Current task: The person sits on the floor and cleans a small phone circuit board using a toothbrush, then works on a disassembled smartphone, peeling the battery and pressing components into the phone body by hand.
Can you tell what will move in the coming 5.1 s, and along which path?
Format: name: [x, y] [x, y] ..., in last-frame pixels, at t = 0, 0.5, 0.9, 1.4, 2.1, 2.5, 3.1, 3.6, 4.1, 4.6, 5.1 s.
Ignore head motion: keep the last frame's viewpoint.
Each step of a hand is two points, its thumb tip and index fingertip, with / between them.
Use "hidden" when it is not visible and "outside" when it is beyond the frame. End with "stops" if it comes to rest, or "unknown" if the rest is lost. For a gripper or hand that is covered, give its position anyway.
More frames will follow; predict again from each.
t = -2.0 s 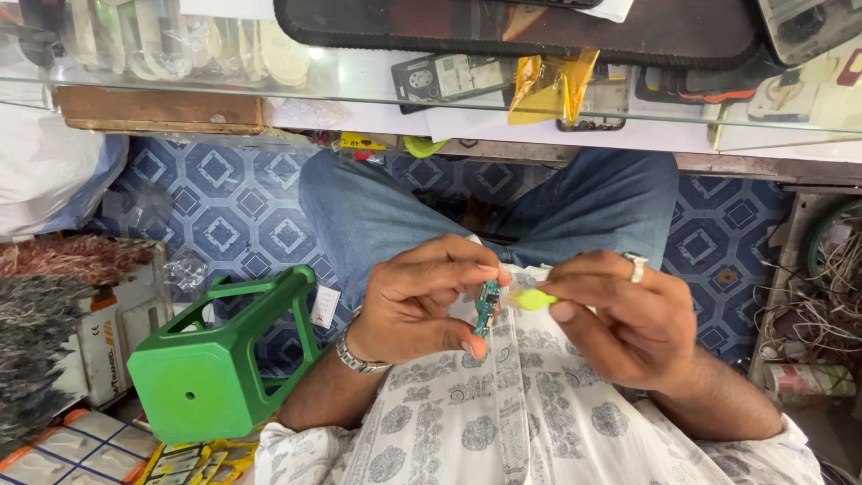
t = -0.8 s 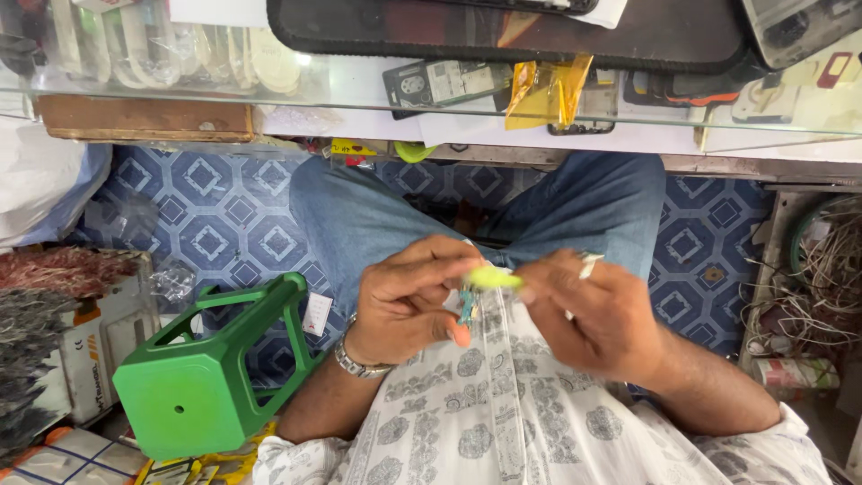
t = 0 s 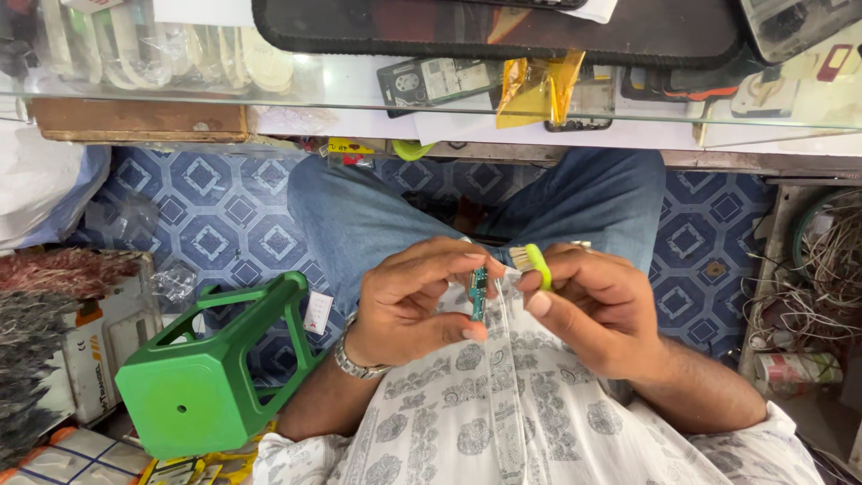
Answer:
small teal circuit board: [478, 294] [502, 293] [495, 300] [484, 317] [489, 324] [484, 332] [483, 323] [479, 318] [491, 323] [506, 301] [498, 318]
lime green toothbrush: [535, 261] [531, 248] [532, 267] [509, 298] [497, 342] [508, 312] [563, 252] [541, 283] [517, 319] [549, 283] [539, 283]
left hand: [480, 336]/[482, 259] [514, 348]/[499, 265] [507, 347]/[497, 269] [485, 368]/[488, 279] [482, 374]/[493, 292] [482, 379]/[490, 294] [481, 370]/[488, 287] [479, 371]/[481, 281] [490, 375]/[494, 288] [517, 337]/[503, 272] [503, 361]/[498, 285]
right hand: [540, 294]/[526, 289] [523, 295]/[516, 294] [543, 287]/[520, 295] [538, 313]/[535, 304] [552, 327]/[548, 323] [547, 335]/[534, 322] [591, 272]/[596, 262] [563, 298]/[560, 287] [555, 327]/[552, 320] [536, 323]/[533, 307] [524, 321]/[514, 319]

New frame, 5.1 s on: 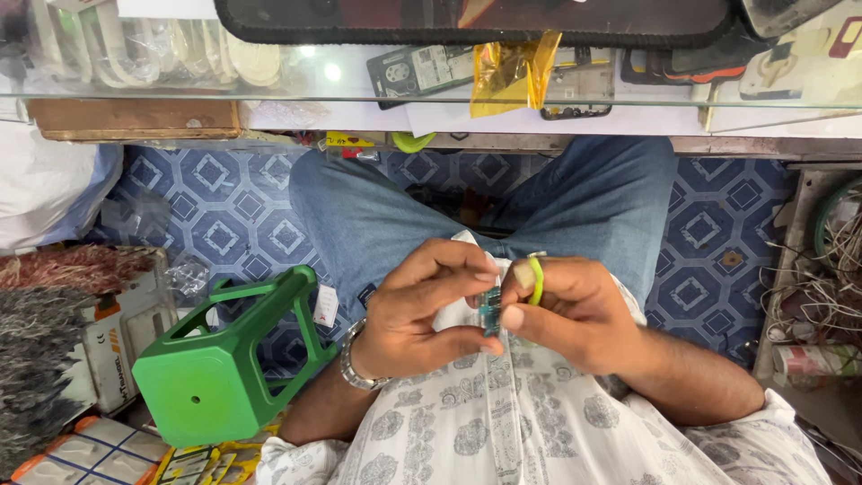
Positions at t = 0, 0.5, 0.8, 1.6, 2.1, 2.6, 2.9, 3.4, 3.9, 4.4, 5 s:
small teal circuit board: [490, 311] [456, 321] [470, 312] [477, 314] [477, 320] [469, 329] [468, 359] [468, 370] [477, 384] [483, 370] [483, 376]
lime green toothbrush: [533, 276] [506, 303] [522, 287] [495, 343] [505, 303] [578, 296] [553, 323] [532, 346] [497, 373] [514, 365] [499, 370]
left hand: [495, 355]/[488, 279] [450, 366]/[457, 280] [464, 356]/[471, 276] [470, 356]/[478, 280] [473, 355]/[483, 279] [452, 375]/[473, 290] [443, 406]/[477, 320] [445, 412]/[476, 329] [462, 414]/[477, 341] [464, 414]/[479, 344] [467, 410]/[485, 335]
right hand: [518, 314]/[507, 313] [522, 301]/[519, 288] [533, 293]/[529, 279] [547, 311]/[540, 312] [545, 308]/[537, 305] [570, 290]/[567, 264] [551, 311]/[548, 295] [535, 340]/[534, 322] [510, 363]/[515, 344] [509, 340]/[522, 336] [523, 355]/[523, 342]

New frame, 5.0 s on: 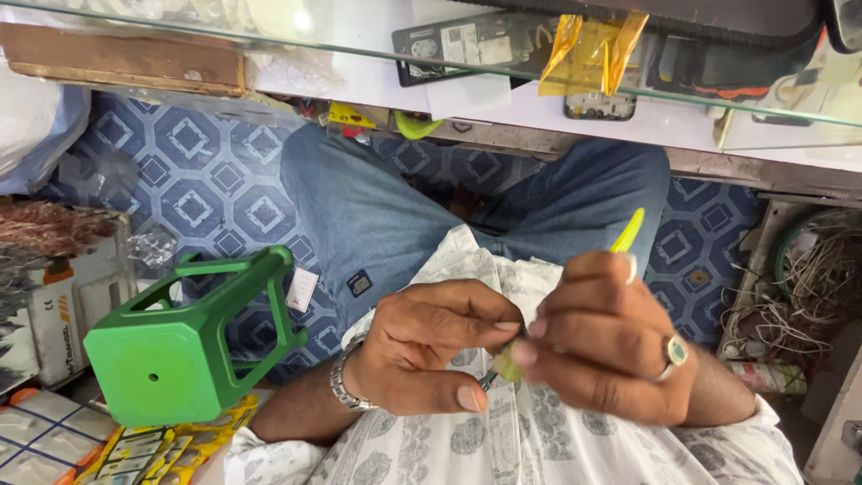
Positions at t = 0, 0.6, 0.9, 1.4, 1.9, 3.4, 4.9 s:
small teal circuit board: [494, 369] [494, 355] [490, 354] [491, 354] [493, 347] [473, 351] [503, 346]
lime green toothbrush: [510, 364] [536, 297] [552, 272] [505, 354] [498, 374] [530, 348] [524, 335]
left hand: [473, 402]/[501, 327] [467, 404]/[499, 329] [461, 402]/[492, 326] [472, 405]/[500, 313] [482, 407]/[500, 313] [456, 411]/[480, 308] [485, 371]/[516, 314]
right hand: [533, 350]/[541, 337] [527, 318]/[542, 312] [545, 294]/[558, 287] [527, 348]/[537, 338] [523, 349]/[530, 328] [535, 356]/[545, 324] [537, 325]/[551, 319]

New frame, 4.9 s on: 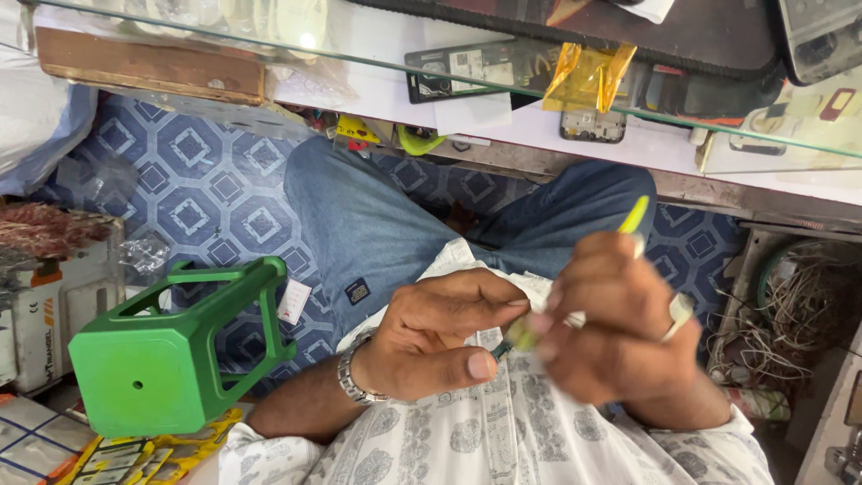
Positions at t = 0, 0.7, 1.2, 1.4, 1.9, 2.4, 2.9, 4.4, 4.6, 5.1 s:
small teal circuit board: [502, 348] [509, 355] [492, 333] [471, 340] [468, 363] [473, 374] [479, 370] [492, 373] stops
lime green toothbrush: [524, 335] [533, 343] [559, 225] [550, 203] [627, 239] stops
left hand: [485, 372]/[516, 317] [492, 383]/[523, 323] [464, 369]/[499, 305] [434, 368]/[483, 305] [424, 398]/[487, 327] [425, 408]/[491, 334] [435, 407]/[498, 329] [462, 423]/[512, 332] [462, 421]/[512, 330] [464, 417]/[513, 327]
right hand: [535, 327]/[549, 320] [544, 334]/[555, 320] [568, 227]/[571, 223] [556, 196]/[554, 188] [549, 189]/[552, 182] stops

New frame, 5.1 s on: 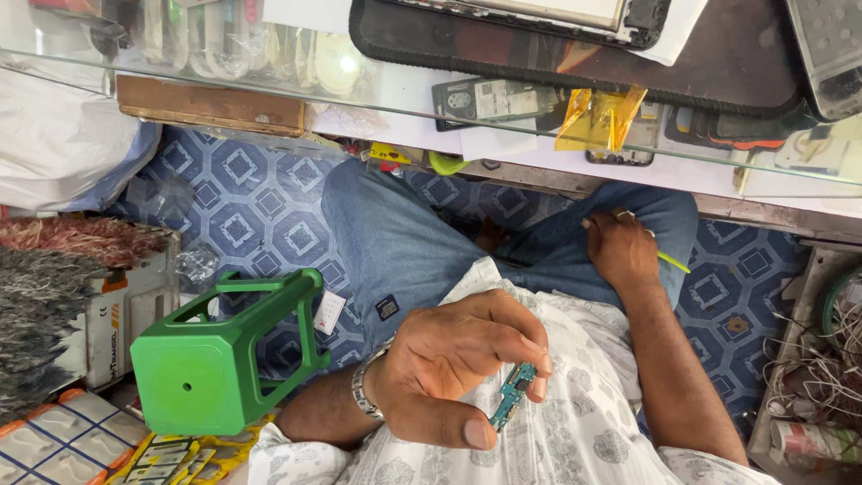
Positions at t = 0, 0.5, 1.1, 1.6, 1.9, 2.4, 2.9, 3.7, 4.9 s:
small teal circuit board: [512, 396] [515, 394] [514, 394] [512, 391] [511, 392] [511, 384] [456, 239] [427, 263] [529, 377]
lime green toothbrush: [669, 260] [669, 259] [669, 260] [669, 260] [669, 260] [670, 260] [745, 302] outside hidden
left hand: [482, 441]/[532, 354] [484, 439]/[532, 351] [483, 441]/[533, 350] [482, 435]/[528, 343] [482, 434]/[528, 343] [482, 427]/[530, 336] [441, 263]/[462, 213] [410, 281]/[434, 231] [531, 420]/[526, 350]
right hand: [576, 205]/[581, 202] [575, 205]/[580, 202] [576, 206]/[581, 203] [577, 206]/[580, 197] [576, 206]/[578, 197] [575, 202]/[577, 192] [643, 238]/[650, 224] outside [567, 387]/[544, 371]

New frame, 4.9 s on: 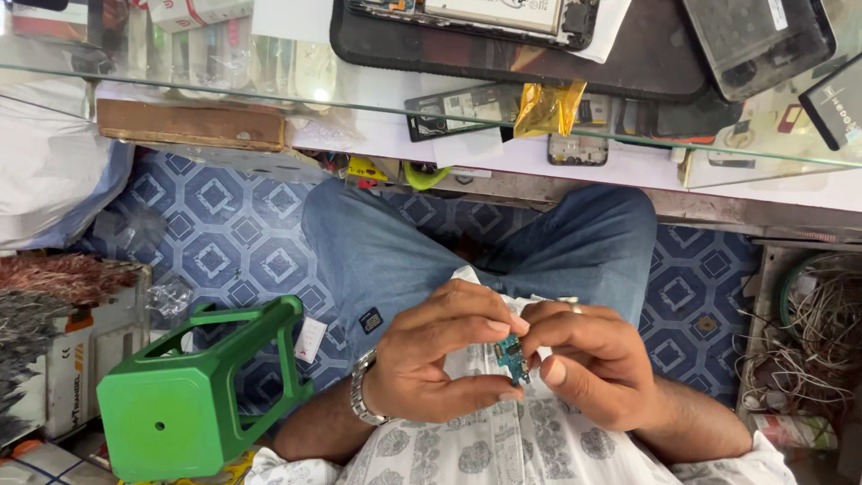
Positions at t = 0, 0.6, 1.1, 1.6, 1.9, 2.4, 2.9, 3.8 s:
small teal circuit board: [510, 360] [488, 356] [471, 353] [446, 312] [434, 316] [433, 316] [426, 314] [425, 312]
disassembled smartphone with orange flex cables: [471, 11] [471, 11] [471, 11] [471, 11] [471, 11] outside outside outside
left hand: [516, 400]/[505, 328] [475, 338]/[480, 309] [465, 363]/[462, 322] [448, 327]/[450, 300] [439, 328]/[441, 306] [436, 328]/[438, 306] [431, 326]/[433, 304] [427, 324]/[431, 304]
right hand: [547, 368]/[524, 355] [574, 435]/[565, 426] [509, 377]/[507, 363] [518, 300]/[516, 252] [527, 59]/outside [536, 60]/outside [525, 47]/outside outside

